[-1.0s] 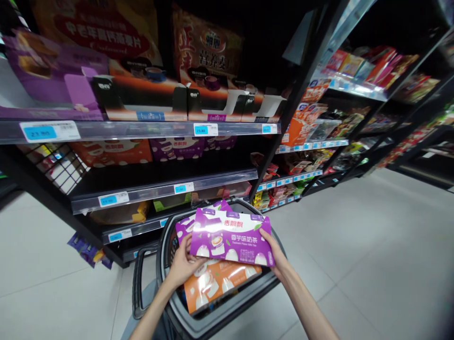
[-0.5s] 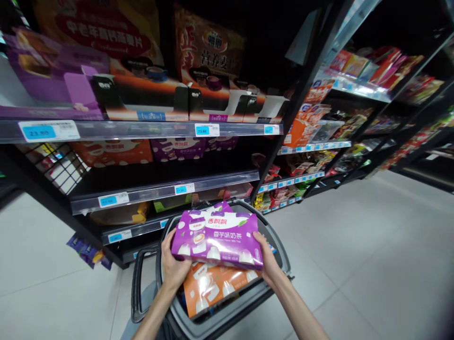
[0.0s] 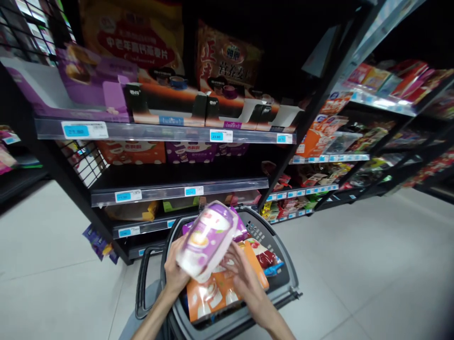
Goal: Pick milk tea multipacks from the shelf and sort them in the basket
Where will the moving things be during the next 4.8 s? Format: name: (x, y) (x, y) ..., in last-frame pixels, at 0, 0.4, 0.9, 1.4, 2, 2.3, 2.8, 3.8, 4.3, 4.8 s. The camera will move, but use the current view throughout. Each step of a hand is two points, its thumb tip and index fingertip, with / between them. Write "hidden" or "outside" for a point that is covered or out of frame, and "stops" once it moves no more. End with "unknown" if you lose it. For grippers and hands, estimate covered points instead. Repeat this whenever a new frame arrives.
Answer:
purple taro milk tea multipack: (207, 241) (191, 234) (211, 243) (210, 243) (210, 243) (210, 243) (210, 243) (213, 257) (211, 252) (210, 249)
left hand: (196, 256)/(190, 243) (194, 259)/(193, 244) (205, 264)/(210, 257) stops
right hand: (234, 273)/(230, 242) (220, 264)/(229, 253) (241, 246)/(246, 243) (239, 248)/(243, 244) (238, 247)/(243, 243) (238, 247)/(243, 244) (239, 249)/(243, 247) (231, 273)/(233, 259) (230, 265)/(231, 250) (230, 263)/(231, 250)

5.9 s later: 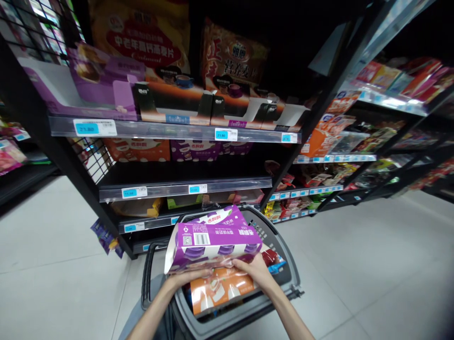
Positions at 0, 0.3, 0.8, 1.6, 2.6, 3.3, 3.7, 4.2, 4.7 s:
purple taro milk tea multipack: (214, 245) (214, 244) (214, 245) (213, 238) (218, 244) (227, 230) (235, 226) (226, 226) (224, 232)
left hand: (212, 274)/(216, 263) (213, 273)/(216, 261) (213, 275)/(220, 266) (210, 263)/(213, 272) (215, 280)/(212, 278) (216, 259)/(229, 253) (218, 247)/(217, 233) (218, 235)/(206, 223) (216, 242)/(208, 237)
right hand: (233, 259)/(234, 249) (234, 260)/(234, 246) (234, 260)/(235, 245) (243, 247)/(240, 238) (247, 245)/(245, 237) (252, 233)/(248, 229) (286, 230)/(259, 234) (258, 253)/(253, 233) (250, 249)/(253, 238)

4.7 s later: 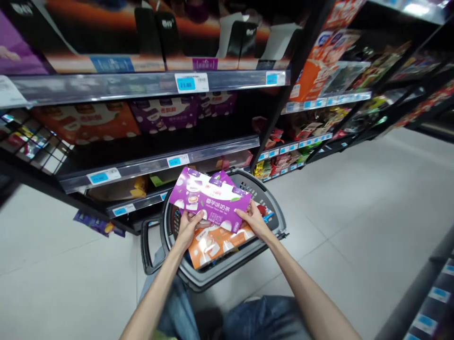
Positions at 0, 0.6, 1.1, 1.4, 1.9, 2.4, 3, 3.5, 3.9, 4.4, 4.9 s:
left hand: (202, 211)/(196, 207) (203, 212)/(199, 209) (203, 211)/(199, 209) (203, 211)/(199, 210) (205, 214)/(199, 209) (203, 213)/(200, 210) (205, 215)/(201, 212) (205, 215)/(200, 212) (205, 215)/(200, 212) (205, 215)/(200, 211) (184, 207)/(206, 215)

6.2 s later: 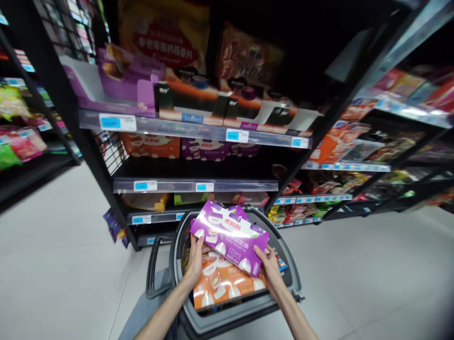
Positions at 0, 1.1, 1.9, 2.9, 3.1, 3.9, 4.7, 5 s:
purple taro milk tea multipack: (229, 237) (236, 231) (232, 241) (258, 167) (259, 161) (255, 160) (248, 150) (244, 148)
left hand: (203, 235)/(202, 233) (221, 242)/(222, 225) (217, 249)/(220, 221) (247, 177)/(248, 154) (252, 169)/(255, 149) (246, 161)/(260, 153) (246, 147)/(252, 143) (244, 146)/(250, 141)
right hand: (255, 248)/(260, 241) (270, 252)/(284, 228) (256, 256)/(265, 229) (252, 257)/(252, 239) (253, 256)/(253, 239) (252, 252)/(250, 237) (245, 255)/(242, 239) (239, 242)/(235, 237)

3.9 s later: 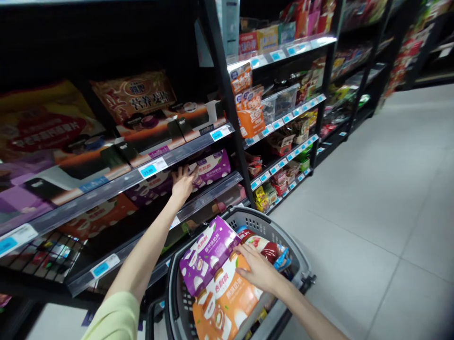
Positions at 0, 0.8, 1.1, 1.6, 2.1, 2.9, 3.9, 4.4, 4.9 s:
purple taro milk tea multipack: (206, 170) (199, 163) (196, 163) (199, 161) (197, 167) stops
orange milk tea multipack: (229, 299) (229, 299) (229, 299) (229, 299) (229, 299) (230, 302) (226, 306) (226, 308) (224, 267)
left hand: (191, 181)/(198, 167) (189, 166)/(194, 158) (188, 165)/(192, 157) (197, 171)/(200, 161) (190, 299)/(192, 285) (183, 306)/(188, 296) (186, 307)/(189, 298) (182, 307)/(185, 298) (180, 320)/(181, 290)
right hand: (240, 270)/(233, 253) (238, 274)/(230, 257) (234, 259)/(229, 256) (236, 274)/(234, 251) (235, 270)/(236, 251) (238, 271)/(248, 258) (234, 272)/(242, 265) (236, 288)/(245, 256) (246, 263)/(249, 247)

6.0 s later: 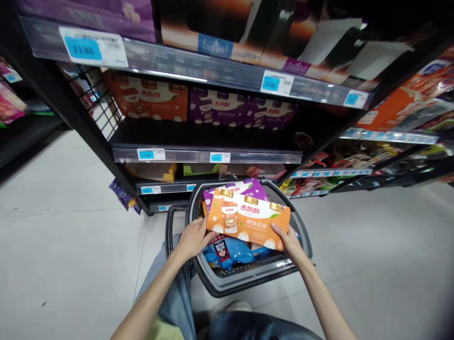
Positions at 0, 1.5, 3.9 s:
orange milk tea multipack: (248, 218) (246, 219) (253, 238)
left hand: (215, 231)/(213, 220) (212, 229)/(214, 219) (207, 240)/(207, 219)
right hand: (271, 223)/(271, 220) (272, 221)/(267, 215) (288, 222)/(274, 204)

